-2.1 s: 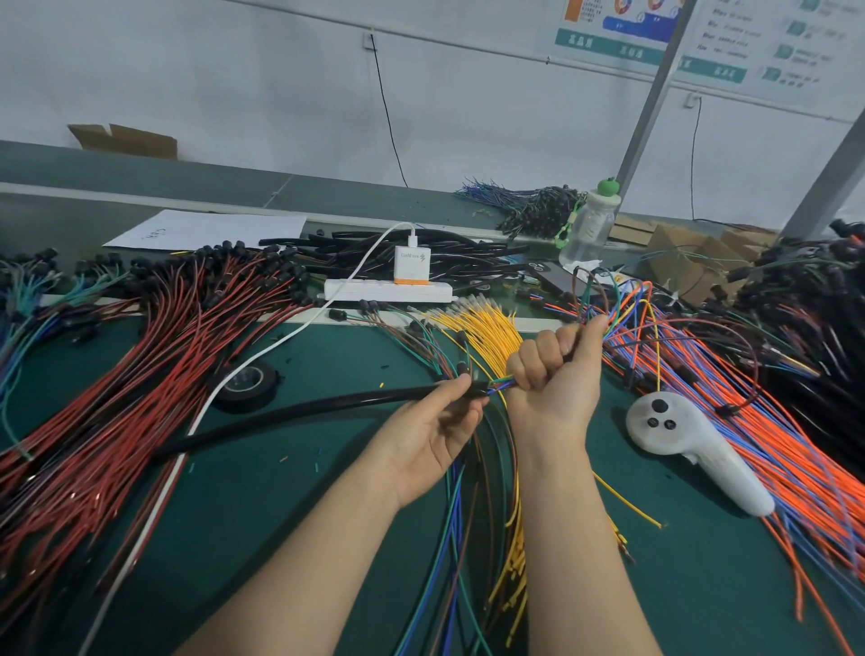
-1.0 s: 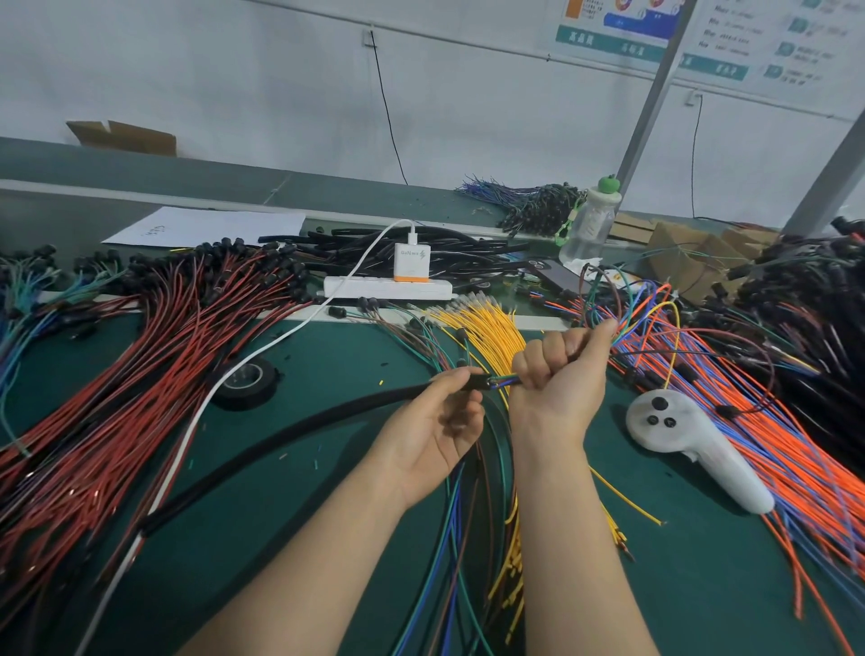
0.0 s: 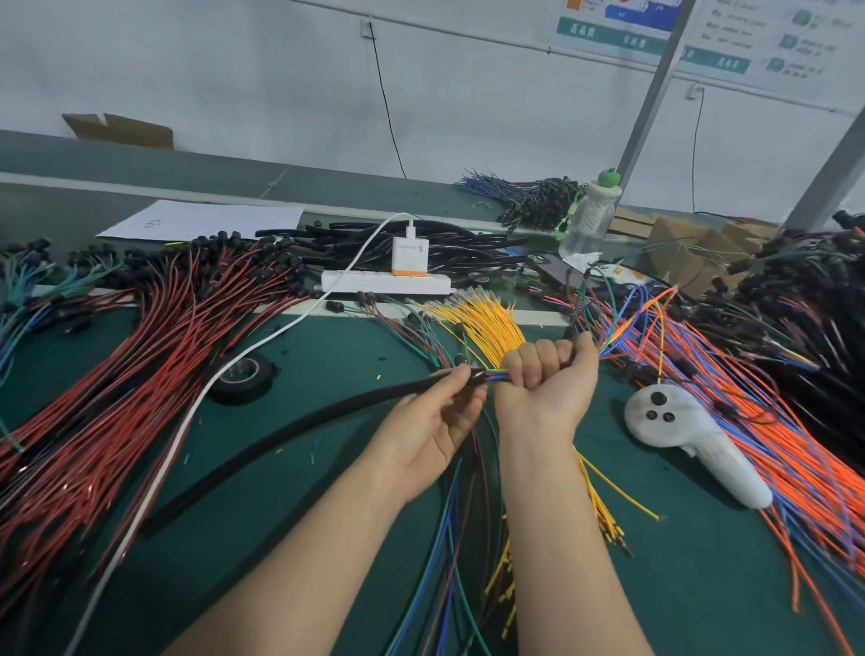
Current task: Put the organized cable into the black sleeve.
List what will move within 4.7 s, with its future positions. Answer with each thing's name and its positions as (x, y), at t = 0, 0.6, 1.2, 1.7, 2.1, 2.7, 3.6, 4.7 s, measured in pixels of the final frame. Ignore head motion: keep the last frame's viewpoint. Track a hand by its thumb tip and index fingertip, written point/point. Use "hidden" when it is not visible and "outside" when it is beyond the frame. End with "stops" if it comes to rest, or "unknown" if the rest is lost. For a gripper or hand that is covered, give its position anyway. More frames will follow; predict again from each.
black cable sleeve: (303, 425) (299, 424) (289, 420) (288, 425) (296, 417) (298, 426) (158, 371) (264, 389)
multicolored cable bundle: (497, 376) (495, 379) (484, 379) (484, 378) (484, 374) (485, 377) (454, 338) (476, 350)
left hand: (474, 370)/(483, 371) (471, 375)/(480, 372) (460, 364)/(468, 368) (464, 367)/(470, 369) (466, 361)/(476, 367) (470, 366)/(469, 382) (374, 316)/(384, 323) (402, 332)/(417, 327)
right hand: (578, 327)/(567, 362) (574, 325)/(562, 362) (560, 325)/(548, 362) (562, 329)/(546, 365) (565, 318)/(548, 354) (566, 314)/(548, 353) (546, 303)/(534, 336) (507, 323)/(484, 340)

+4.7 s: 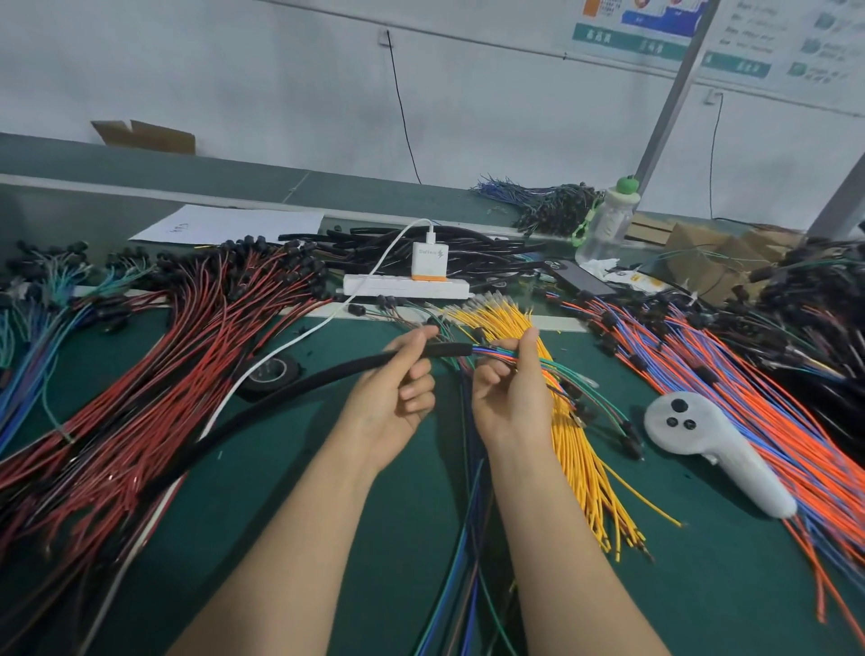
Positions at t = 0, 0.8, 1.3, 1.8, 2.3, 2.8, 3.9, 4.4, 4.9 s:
black cable sleeve: (295, 388) (307, 397) (288, 398) (297, 408) (295, 398) (265, 403) (267, 407) (287, 417) (484, 369)
multicolored cable bundle: (497, 354) (515, 360) (493, 351) (501, 356) (496, 367) (469, 348) (466, 345) (491, 358) (556, 369)
left hand: (427, 335)/(440, 331) (447, 344)/(463, 348) (430, 335)/(448, 340) (440, 343)/(457, 348) (445, 346)/(463, 351) (408, 331)/(425, 332) (417, 331)/(435, 333) (426, 325)/(459, 351) (462, 365)/(454, 388)
right hand: (528, 328)/(506, 344) (490, 329)/(444, 335) (528, 339)/(504, 333) (515, 322)/(504, 318) (508, 331)/(494, 328) (498, 325)/(480, 377) (499, 330)/(488, 342) (514, 326)/(482, 325) (584, 350)/(569, 350)

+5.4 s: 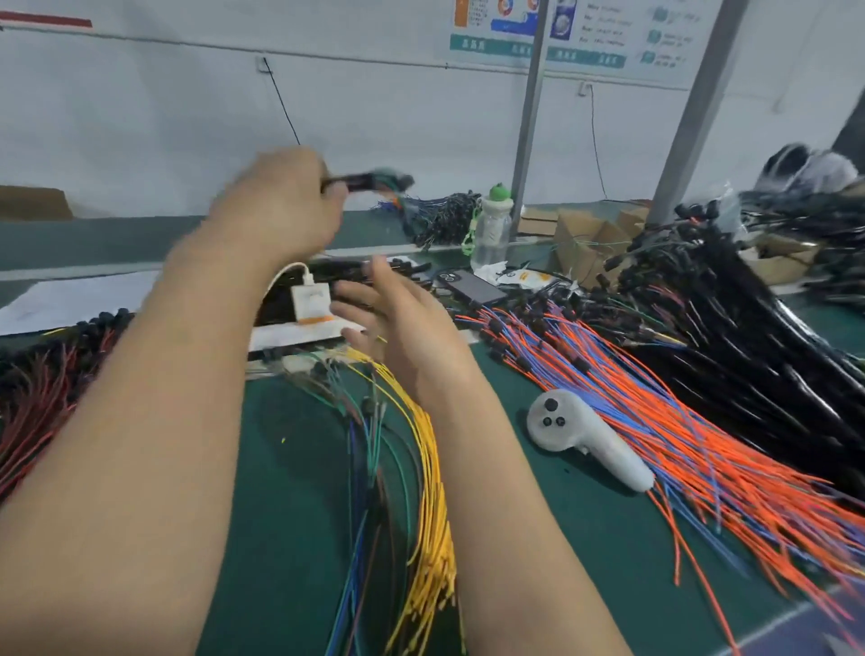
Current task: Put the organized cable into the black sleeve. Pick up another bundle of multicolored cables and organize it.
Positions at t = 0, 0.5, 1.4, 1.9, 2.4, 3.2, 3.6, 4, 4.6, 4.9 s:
black cable sleeve: (345, 183) (789, 145) hidden hidden hidden hidden hidden hidden hidden hidden
multicolored cable bundle: (388, 184) (775, 94) hidden hidden hidden hidden hidden hidden hidden hidden
small bunch of blue and green cables: hidden hidden hidden outside outside (102, 416) (247, 373) (353, 371) (375, 472) (413, 423)
left hand: (337, 174)/(324, 189) (791, 193)/(794, 188) (305, 333)/(305, 315) outside outside outside outside/(22, 260) (307, 269)/(328, 284) (250, 351)/(260, 365) outside
right hand: (371, 256)/(349, 275) (841, 255)/(838, 210) (326, 332)/(325, 332) outside outside outside (12, 307)/outside (368, 226)/(311, 273) (320, 404)/(336, 397) (205, 369)/(241, 353)

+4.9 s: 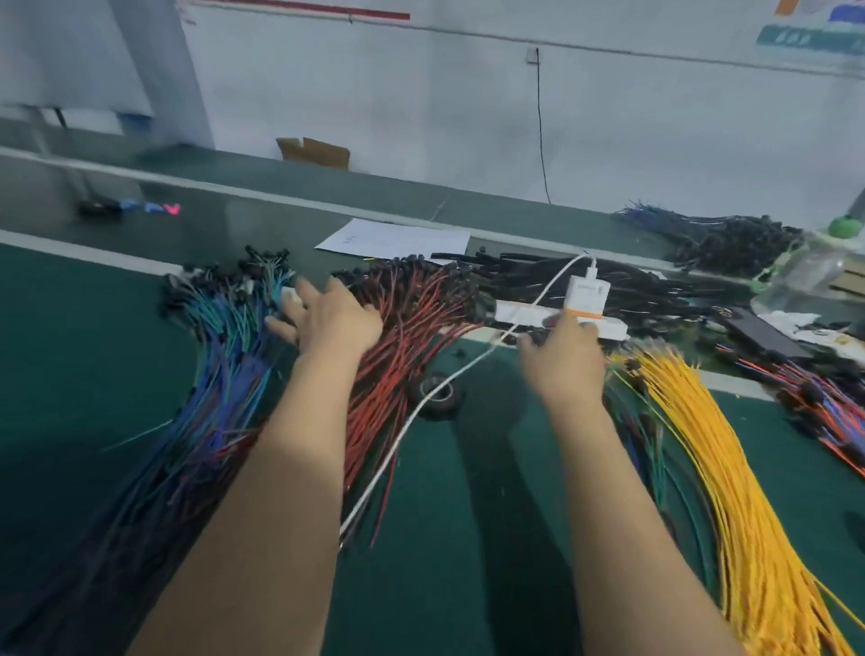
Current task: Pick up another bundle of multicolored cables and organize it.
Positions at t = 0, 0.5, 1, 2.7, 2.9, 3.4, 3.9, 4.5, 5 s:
large bundle of blue and green cables: (210, 413) (238, 376) (244, 354) hidden hidden (669, 520) (675, 528) (715, 562) (715, 562)
blue, green and brown wire set: hidden hidden hidden hidden hidden hidden hidden (682, 429) (577, 443)
left hand: (365, 306)/(328, 286) (257, 369)/(190, 330) (255, 370)/(234, 360) unknown
right hand: (525, 332)/(549, 327) (271, 338)/(261, 337) (281, 342)/(267, 353) unknown

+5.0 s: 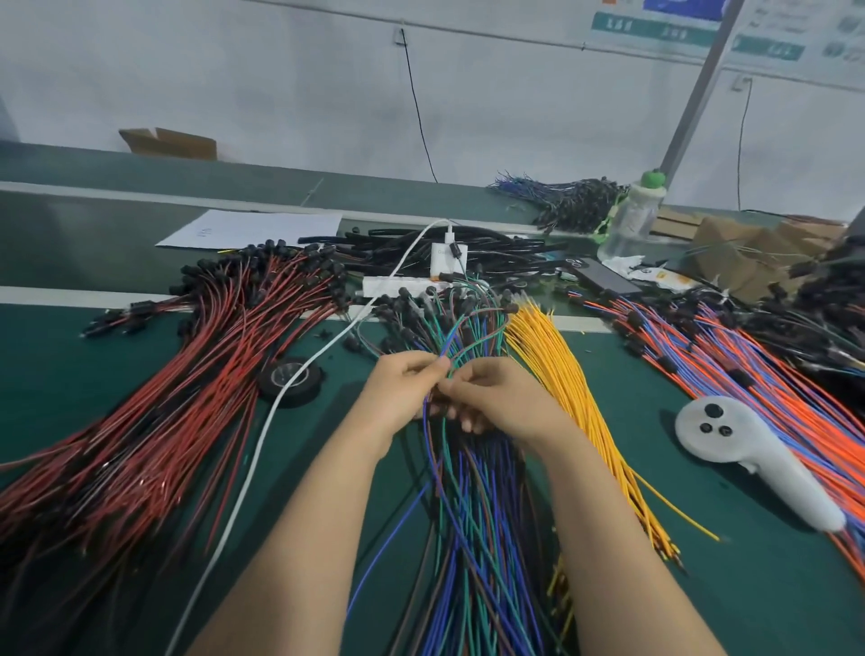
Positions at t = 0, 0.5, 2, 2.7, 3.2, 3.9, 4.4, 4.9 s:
blue, green and brown wire set: (432, 399) (430, 386) (445, 231) (444, 400) (444, 402) (453, 404) stops
left hand: (444, 360)/(456, 373) (432, 333)/(451, 340) (467, 161)/(509, 161) (467, 368)/(475, 373) (460, 363)/(472, 376) (477, 373)/(482, 382) (478, 379)/(479, 390) (477, 376)/(478, 393)
right hand: (437, 382)/(449, 399) (449, 350)/(456, 382) (533, 250)/(506, 270) (464, 345)/(470, 366) (483, 345)/(484, 360) (475, 336)/(477, 362) (501, 339)/(500, 352) (493, 347)/(491, 352)

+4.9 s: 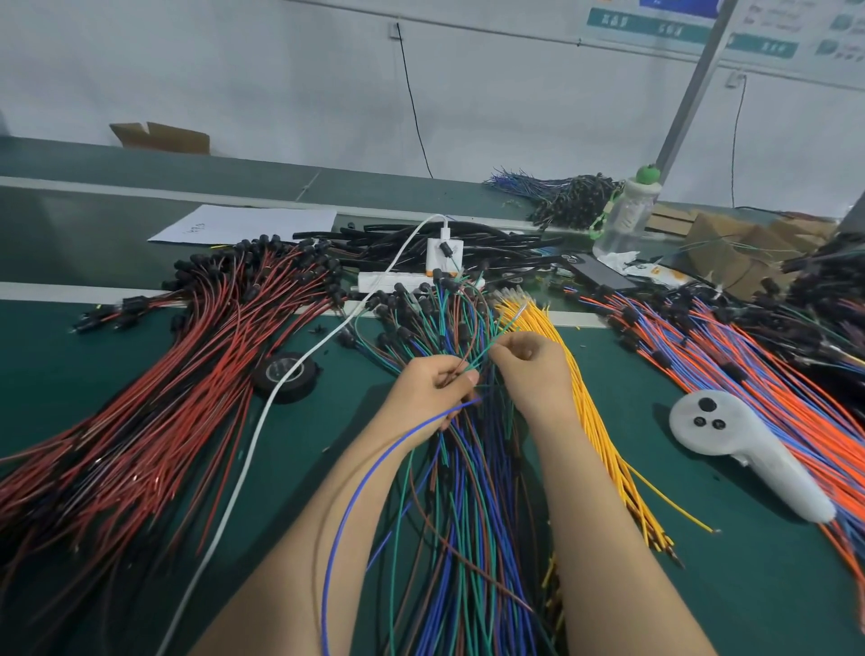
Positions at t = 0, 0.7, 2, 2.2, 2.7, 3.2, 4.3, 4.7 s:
blue, green and brown wire set: (449, 395) (418, 382) (179, 320) (228, 340) (269, 329) (471, 143) (446, 284) (573, 291)
red wire with connector: hidden hidden (374, 280) (309, 247) (296, 392) (479, 214) (523, 386) (577, 312)
single yellow wire: hidden hidden hidden hidden hidden hidden (478, 369) (565, 356)
left hand: (473, 370)/(474, 388) (441, 332)/(441, 349) (152, 255)/(189, 263) (218, 298)/(243, 306) (275, 236)/(297, 255) outside (485, 180)/(475, 166) (621, 207)/(640, 205)
right hand: (489, 342)/(487, 347) (457, 307)/(458, 287) (369, 203)/(357, 201) (328, 258)/(313, 264) (266, 356)/(275, 371) (535, 309)/(531, 322) (549, 291)/(536, 331) (653, 347)/(660, 345)

